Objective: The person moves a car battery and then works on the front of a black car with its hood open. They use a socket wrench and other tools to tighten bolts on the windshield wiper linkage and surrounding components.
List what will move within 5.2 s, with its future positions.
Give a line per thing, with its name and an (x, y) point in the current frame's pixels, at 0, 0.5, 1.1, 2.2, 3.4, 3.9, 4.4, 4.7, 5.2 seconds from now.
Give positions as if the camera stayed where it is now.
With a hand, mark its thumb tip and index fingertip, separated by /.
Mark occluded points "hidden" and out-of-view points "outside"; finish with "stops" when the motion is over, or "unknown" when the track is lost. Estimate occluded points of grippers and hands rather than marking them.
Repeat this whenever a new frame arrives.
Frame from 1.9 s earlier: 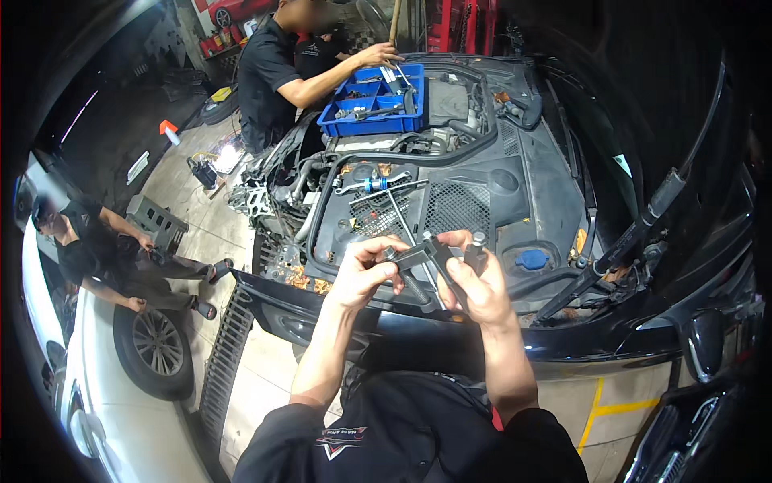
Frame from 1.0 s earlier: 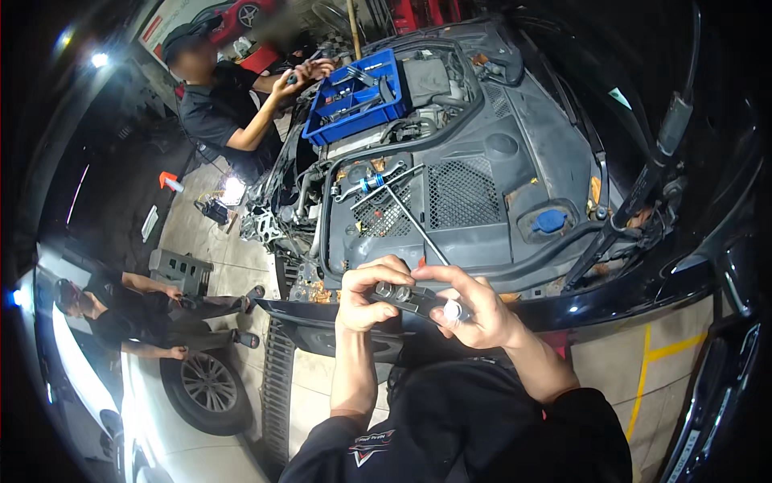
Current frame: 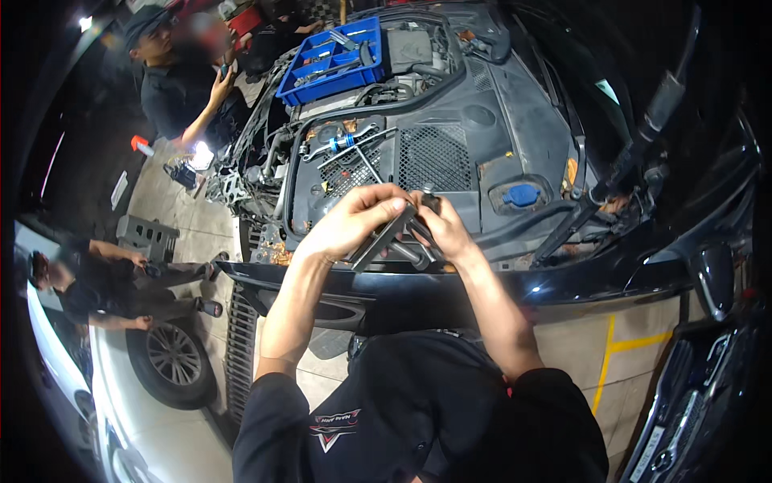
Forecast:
metal wiper arm puller with crossbar and centre screw: (388, 234) (327, 186) (331, 196) (325, 198) (549, 156) (590, 177) (573, 181) (574, 168) (578, 170)
puller jaw with silver bolt: (429, 203) (406, 214) (354, 238) (356, 214) hidden hidden hidden (586, 172) (589, 176)
left hand: (401, 200)/(409, 211) (307, 153)/(329, 159) (311, 163)/(333, 171) (305, 166)/(326, 170) (565, 147)/(556, 152) (597, 170)/(596, 170) (593, 163)/(586, 161) (574, 135)/(574, 147) (580, 154)/(576, 161)
right hand: (412, 203)/(407, 211) (416, 223)/(411, 202) (372, 252)/(363, 229) (454, 206)/(457, 193) (551, 178)/(573, 154) (585, 175)/(593, 162) (592, 170)/(591, 163) (598, 166)/(589, 162) (599, 175)/(591, 170)

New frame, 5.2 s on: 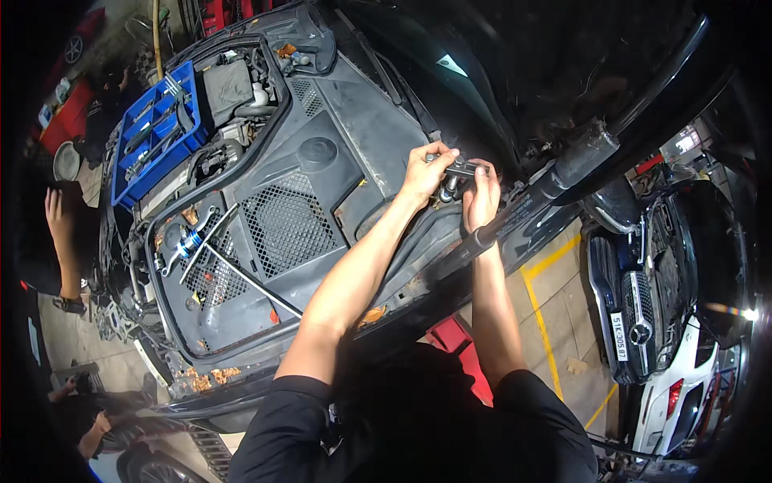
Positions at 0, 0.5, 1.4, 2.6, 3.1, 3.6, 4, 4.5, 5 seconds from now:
puller jaw with silver bolt: (472, 171) (482, 183) (479, 181) (474, 176) (474, 173) hidden hidden hidden hidden
left hand: (457, 153)/(455, 162) (457, 161)/(459, 168) (456, 166)/(455, 162) (454, 165)/(456, 160) (458, 183)/(462, 166) (455, 182)/(464, 165) (460, 180)/(466, 163) stops
right hand: (482, 167)/(471, 164) (496, 164)/(478, 160) (480, 179)/(480, 173) (465, 189)/(471, 177) (464, 187)/(476, 169) (457, 165)/(476, 162) (463, 162)/(477, 159) stops

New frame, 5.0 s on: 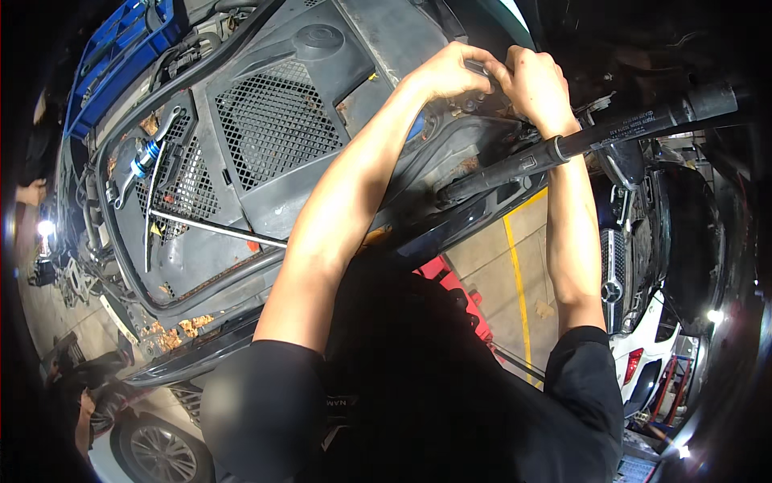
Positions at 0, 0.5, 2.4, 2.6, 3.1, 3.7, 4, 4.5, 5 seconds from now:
metal wiper arm puller with crossbar and centre screw: (480, 69) (483, 71) (479, 75) (475, 74) (480, 78) (489, 86) (490, 91) (485, 91) (479, 93)
left hand: (486, 88)/(496, 70) (487, 91)/(494, 73) (485, 94)/(494, 79) (482, 94)/(490, 79) (482, 96)/(489, 80) (482, 99)/(489, 80) (484, 103)/(490, 83) (478, 110)/(486, 89) (483, 117)/(490, 104)
right hand: (502, 71)/(513, 69) (500, 69)/(504, 67) (502, 74)/(519, 76) (506, 78)/(514, 76) (500, 74)/(512, 72) (464, 108)/(488, 105) (461, 102)/(488, 112) (462, 105)/(488, 112) (465, 116)/(486, 112)

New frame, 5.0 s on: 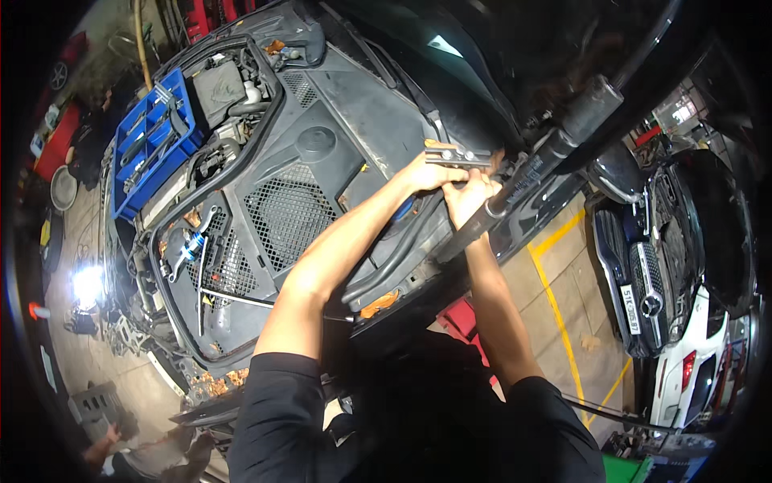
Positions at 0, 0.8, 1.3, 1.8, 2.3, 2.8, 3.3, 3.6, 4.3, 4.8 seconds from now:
left hand: (465, 179)/(470, 165) (473, 171)/(474, 161) (472, 166)/(472, 155) (477, 175)/(473, 162) (488, 178)/(488, 160) (476, 176)/(479, 164) (469, 175)/(473, 160) (471, 176)/(474, 160) (473, 175)/(473, 159) (468, 161)/(469, 148)
right hand: (449, 182)/(466, 174) (463, 148)/(467, 143) (462, 145)/(465, 142) (463, 154)/(475, 152) (479, 148)/(489, 145) (464, 148)/(472, 143) (464, 149)/(468, 141) (466, 149)/(471, 142) (468, 186)/(476, 175) (461, 173)/(470, 166)

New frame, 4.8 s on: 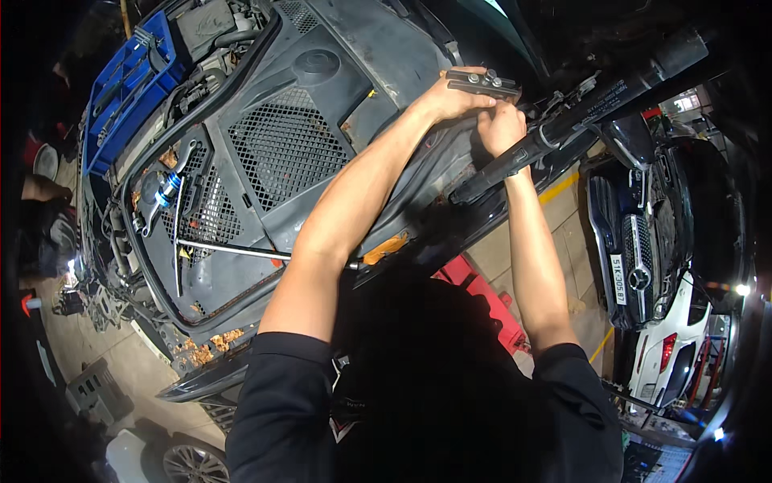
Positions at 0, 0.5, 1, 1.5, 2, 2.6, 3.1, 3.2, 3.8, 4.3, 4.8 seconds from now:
metal wiper arm puller with crossbar and centre screw: (482, 86) (479, 86) (477, 89) (471, 90) (464, 91) (460, 91) (456, 90) (451, 92) hidden hidden (463, 86)
left hand: (493, 100)/(495, 88) (493, 106)/(496, 92) (485, 101)/(484, 88) (478, 99)/(481, 81) (479, 99)/(481, 82) (476, 98)/(476, 83) (473, 96)/(469, 76) (473, 96)/(469, 74) (476, 94)/(472, 78) (478, 94)/(472, 81) (484, 90)/(478, 77)
right hand: (484, 112)/(493, 107) (484, 110)/(487, 107) (483, 120)/(481, 116) (480, 69)/(466, 50) (468, 81)/(448, 66) (476, 84)/(454, 67) (470, 80)/(448, 66) (465, 79)/(443, 65) (475, 84)/(452, 71) (479, 82)/(458, 69) (473, 76)/(455, 61)

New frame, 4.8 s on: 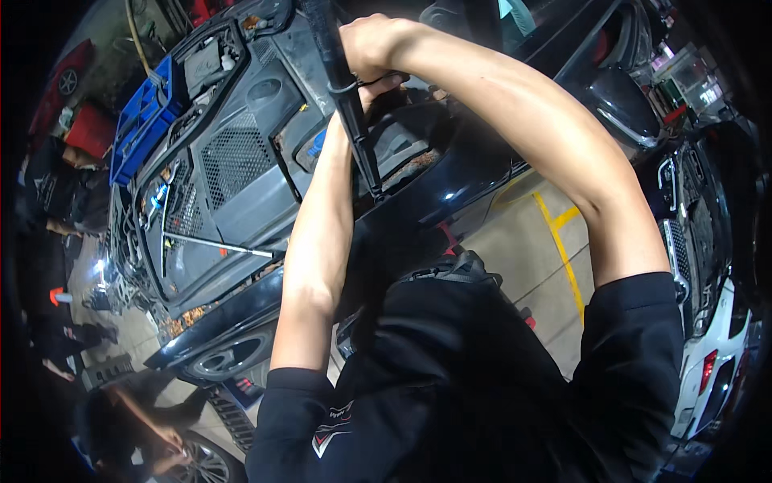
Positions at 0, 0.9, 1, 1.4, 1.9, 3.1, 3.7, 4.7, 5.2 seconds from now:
metal wiper arm puller with crossbar and centre screw: (374, 80) (353, 76) (351, 76) (343, 74) (338, 74) (343, 70) (343, 74) (347, 76) (350, 77)
left hand: (397, 78)/(397, 68) (354, 68)/(364, 71) (361, 68)/(369, 70) (367, 63)/(376, 63) (363, 63)/(378, 63) (365, 59)/(380, 62) (372, 63)/(384, 59) (384, 75)/(387, 61) (389, 75)/(389, 58)
right hand: (371, 67)/(358, 59) (336, 56)/(326, 49) (344, 57)/(335, 48) (348, 58)/(342, 45) (349, 64)/(341, 54) (345, 58)/(341, 56) (352, 58)/(346, 56) (340, 58)/(342, 48) (346, 54)/(340, 46)

